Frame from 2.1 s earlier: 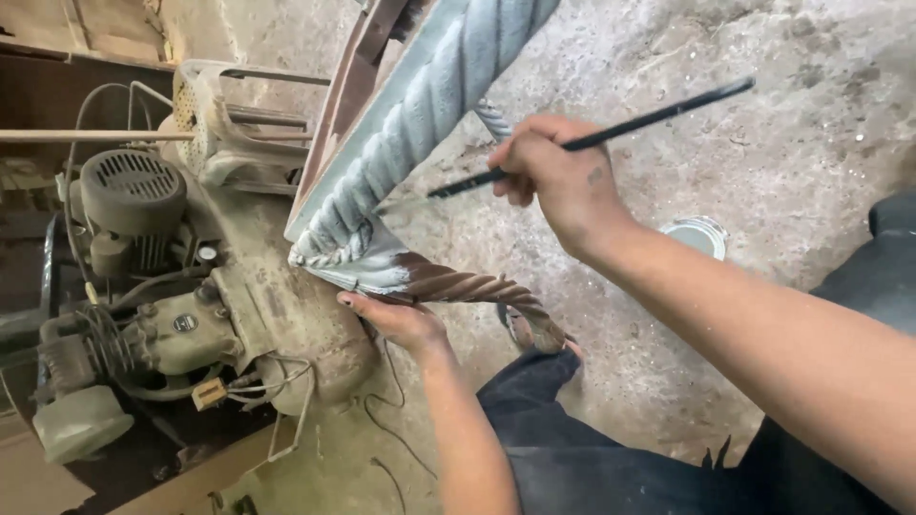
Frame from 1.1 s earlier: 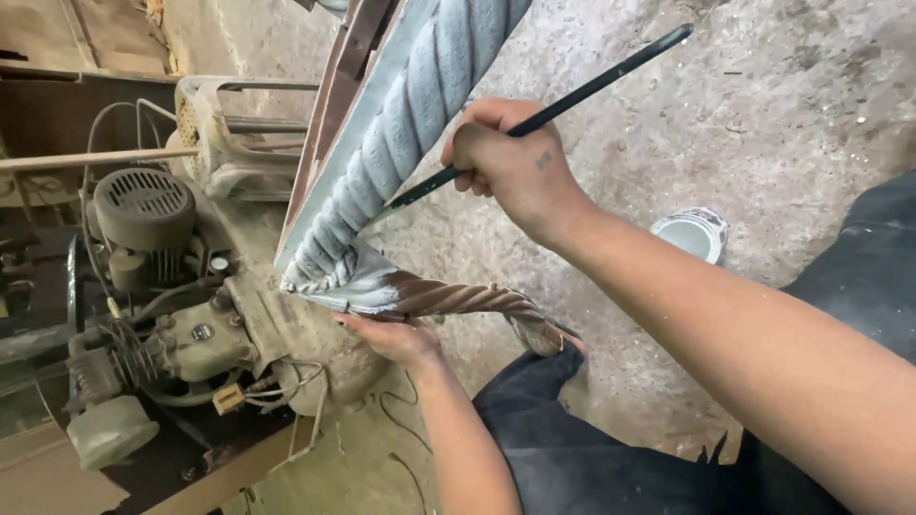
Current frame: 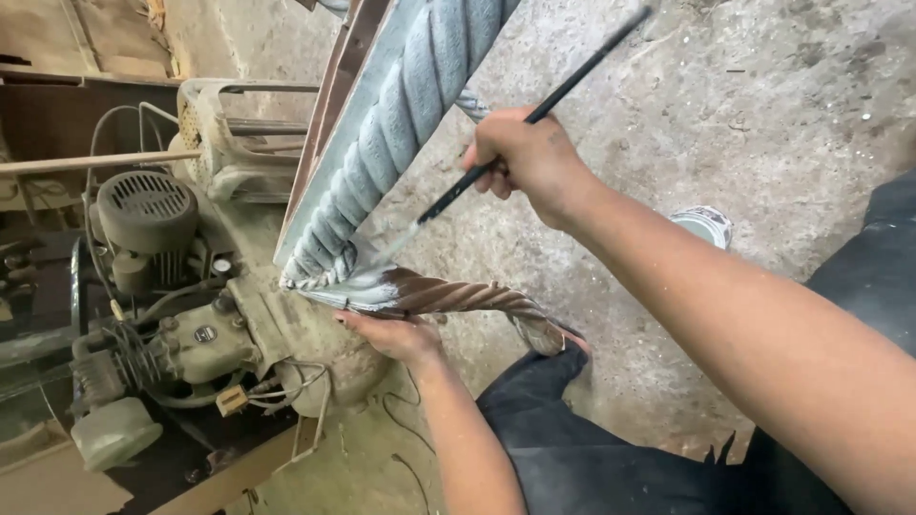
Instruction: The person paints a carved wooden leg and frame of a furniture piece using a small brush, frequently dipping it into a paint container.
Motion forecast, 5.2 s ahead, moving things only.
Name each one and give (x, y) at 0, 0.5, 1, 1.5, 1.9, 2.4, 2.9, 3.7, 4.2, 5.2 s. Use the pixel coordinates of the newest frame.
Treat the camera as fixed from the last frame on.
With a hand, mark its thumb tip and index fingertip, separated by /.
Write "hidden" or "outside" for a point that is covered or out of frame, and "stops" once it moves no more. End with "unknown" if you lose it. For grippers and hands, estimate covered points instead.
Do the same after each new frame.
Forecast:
long black-handled paintbrush: (512, 134) (521, 147) (544, 213) (585, 206) (571, 217) (563, 203) (553, 206) (551, 182) (530, 179) (539, 167)
rope-carved wooden chair frame: (404, 112) (412, 113) (454, 91) (465, 70) (473, 70) (470, 73) (465, 79) (460, 93) (422, 92) (432, 101)
left hand: (339, 316)/(343, 311) (342, 311)/(347, 305) (356, 308)/(358, 286) (352, 305)/(362, 289) (356, 306)/(361, 291) (359, 307)/(363, 288) (353, 308)/(358, 295) (347, 312)/(348, 299) (340, 312)/(346, 307) (349, 309)/(343, 301)
right hand: (478, 151)/(468, 159) (493, 145)/(477, 153) (494, 223)/(479, 221) (522, 214)/(506, 209) (512, 225)/(493, 221) (514, 210)/(498, 208) (502, 215)/(490, 216) (497, 188)/(482, 191) (476, 190)/(465, 199) (471, 177)/(461, 185)

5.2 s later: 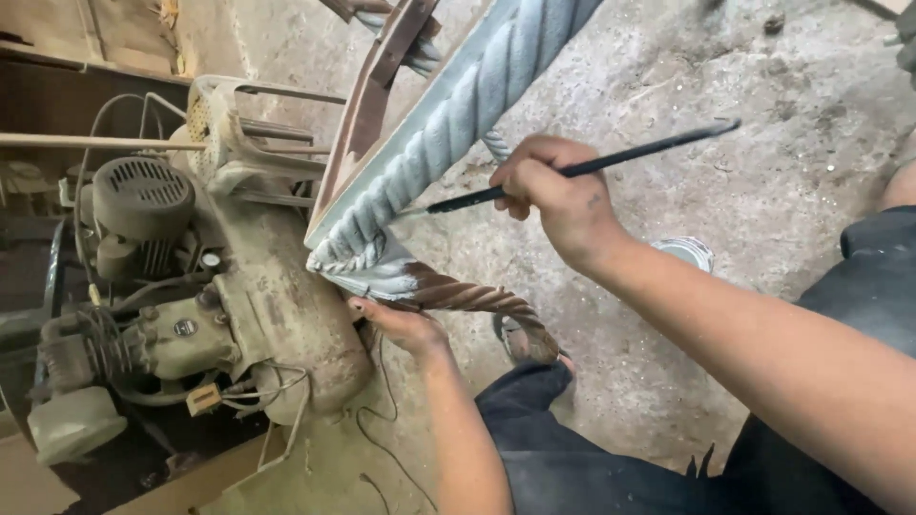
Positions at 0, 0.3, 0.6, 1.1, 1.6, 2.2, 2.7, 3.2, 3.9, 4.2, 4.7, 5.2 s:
long black-handled paintbrush: (567, 172) (563, 186) (621, 186) (694, 264) (676, 270) (707, 241) (650, 197) (582, 195) (576, 195) (577, 194) (576, 214) (574, 215)
rope-carved wooden chair frame: (458, 114) (507, 91) (492, 94) (390, 218) (372, 277) (384, 208) (412, 125) (405, 115) (406, 123) (404, 124) (401, 127) (398, 131)
left hand: (360, 299)/(351, 294) (374, 305)/(366, 293) (354, 291)/(369, 267) (360, 299)/(415, 294) (351, 314)/(389, 317) (341, 300)/(359, 270) (344, 295)/(347, 279) stops
right hand: (505, 175)/(494, 183) (509, 191)/(496, 194) (556, 201)/(542, 198) (671, 270)/(678, 262) (667, 280)/(668, 279) (695, 238)/(690, 247) (632, 200)/(613, 210) (565, 196)/(527, 189) (555, 199)/(516, 193) (550, 201)/(517, 193) (548, 221)/(513, 208) (546, 222)/(511, 210)

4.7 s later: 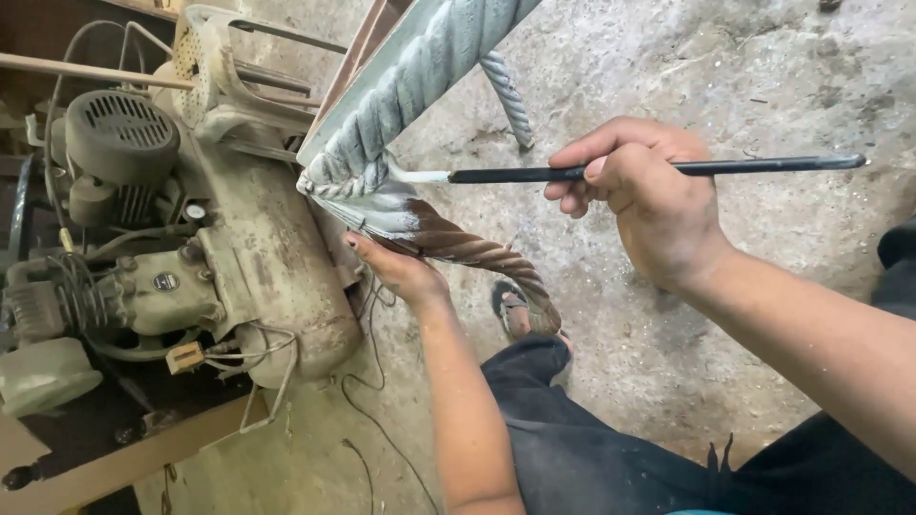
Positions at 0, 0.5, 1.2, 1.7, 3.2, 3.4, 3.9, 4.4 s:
long black-handled paintbrush: (630, 172) (630, 172) (651, 173) (629, 182) (584, 240) (594, 233) (598, 245) (559, 302)
rope-carved wooden chair frame: (422, 69) (418, 73) (427, 67) (453, 51) (497, 7) (494, 5) (488, 22) (461, 55)
left hand: (349, 246)/(345, 236) (347, 247)/(343, 236) (353, 245)/(347, 233) (354, 245)/(357, 229) (360, 241)/(407, 254) (361, 239)/(409, 245) (361, 243)/(416, 225) (358, 247)/(406, 257)
right hand: (597, 178)/(557, 161) (595, 178)/(556, 162) (615, 171)/(571, 155) (603, 179)/(563, 167) (584, 249)/(559, 218) (584, 224)/(560, 211) (581, 243)/(566, 219) (538, 305)/(530, 272)

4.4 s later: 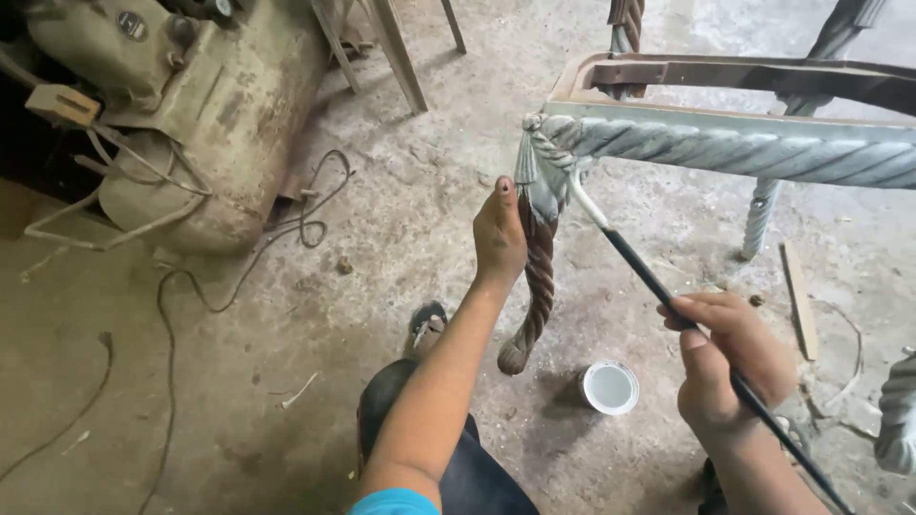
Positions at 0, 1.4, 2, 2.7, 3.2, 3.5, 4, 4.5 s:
long black-handled paintbrush: (701, 339) (652, 341) (632, 348) (689, 335) (602, 383) (550, 398) (562, 395) (565, 404)
rope-carved wooden chair frame: (744, 147) (709, 163) (705, 169) (710, 165) (704, 206) (691, 219) (693, 224) (700, 229)
left hand: (505, 184)/(512, 224) (509, 201)/(526, 234) (507, 204)/(521, 238) (505, 206)/(520, 241) (499, 234)/(522, 263) (497, 248)/(530, 266) (503, 250)/(535, 264) (502, 255)/(533, 270)
right hand: (693, 330)/(676, 306) (663, 350)/(658, 337) (633, 358)/(631, 341) (723, 361)/(700, 334) (593, 383)/(604, 373) (541, 379)/(543, 374) (546, 368)/(558, 362) (549, 372)/(559, 365)

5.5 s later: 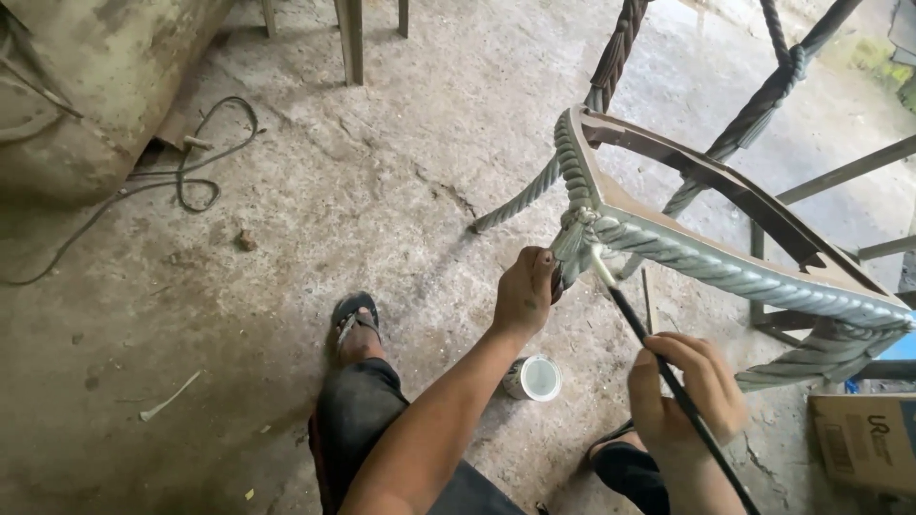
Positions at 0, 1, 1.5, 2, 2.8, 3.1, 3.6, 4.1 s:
long black-handled paintbrush: (670, 379) (677, 372) (712, 372) (756, 325) (748, 333) (746, 333) (750, 324) (739, 331)
right hand: (646, 351)/(648, 345) (665, 351)/(665, 348) (682, 338)/(683, 329) (714, 301)/(708, 295) (717, 310)/(710, 304) (706, 310)/(697, 303) (723, 296)/(715, 291) (694, 301)/(688, 293)

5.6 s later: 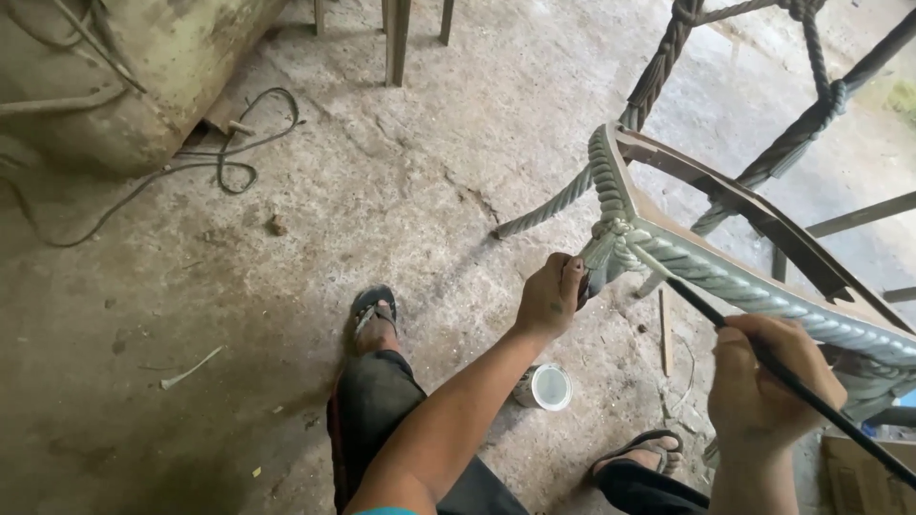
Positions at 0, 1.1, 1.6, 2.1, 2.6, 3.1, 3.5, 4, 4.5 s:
long black-handled paintbrush: (770, 362) (779, 373) (771, 375) (758, 400) (766, 425) (725, 412) (744, 419) (760, 438) (723, 425)
rope-carved wooden chair frame: (756, 279) (761, 282) (760, 284) (763, 295) (777, 306) (778, 307) (784, 309) (794, 308) (799, 310)
left hand: (576, 263)/(576, 277) (577, 262)/(575, 280) (576, 262)/(575, 276) (577, 266)/(571, 283) (558, 262)/(562, 278) (557, 255)/(561, 277) (559, 255)/(564, 279) (570, 255)/(575, 275) (573, 253)/(575, 275)
right hand: (736, 328)/(732, 321) (747, 325)/(747, 319) (742, 325)/(743, 322) (744, 352)/(736, 349) (742, 360)/(738, 360) (699, 362)/(700, 356) (721, 360)/(717, 356) (747, 373)/(741, 372) (702, 365)/(704, 363)

